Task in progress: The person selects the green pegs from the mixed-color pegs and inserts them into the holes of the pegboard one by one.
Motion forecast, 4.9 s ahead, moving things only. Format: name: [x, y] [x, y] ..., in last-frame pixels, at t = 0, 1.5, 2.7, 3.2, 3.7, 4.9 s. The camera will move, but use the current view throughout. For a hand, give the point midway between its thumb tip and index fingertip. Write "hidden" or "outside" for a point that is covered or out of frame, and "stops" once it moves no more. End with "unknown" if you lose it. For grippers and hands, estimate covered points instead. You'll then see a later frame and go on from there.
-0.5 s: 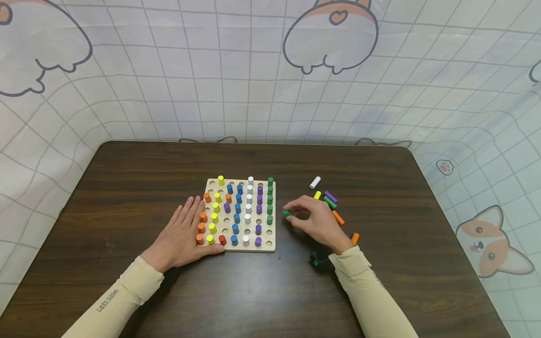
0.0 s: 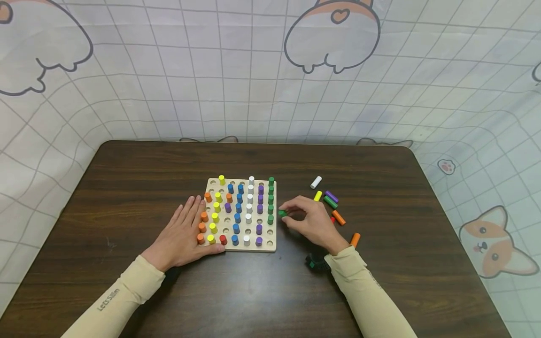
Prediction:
green peg: [283, 214] [274, 222] [270, 230] stops
right hand: [281, 213] [273, 223] [269, 228] [269, 228] [269, 228] [296, 205]

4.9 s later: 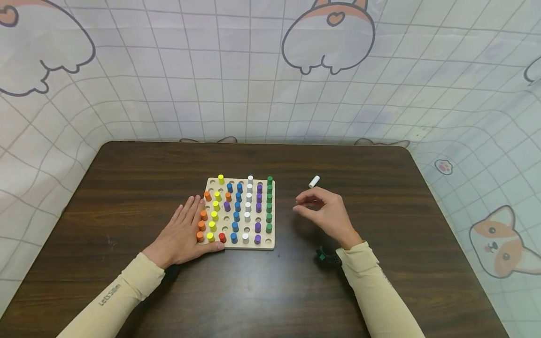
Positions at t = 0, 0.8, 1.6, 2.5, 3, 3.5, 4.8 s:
green peg: hidden hidden hidden [325, 199] [321, 201] [317, 204] [315, 207]
right hand: [294, 203] [310, 195] [314, 197] [321, 197] [319, 200] [314, 203] [310, 207]

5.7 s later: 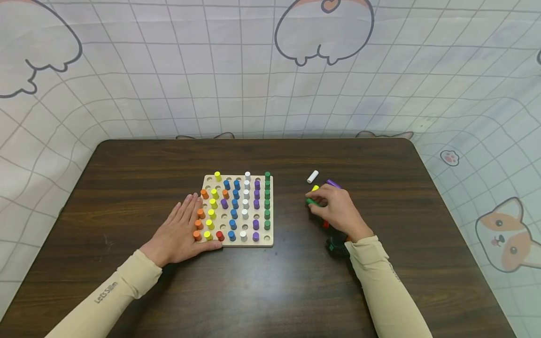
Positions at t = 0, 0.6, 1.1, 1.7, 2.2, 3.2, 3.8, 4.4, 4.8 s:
green peg: [310, 202] [304, 202] [297, 206] [289, 213] [284, 218] [270, 230] [266, 234] stops
right hand: [306, 200] [300, 202] [293, 206] [286, 213] [281, 218] [268, 230] [264, 234] stops

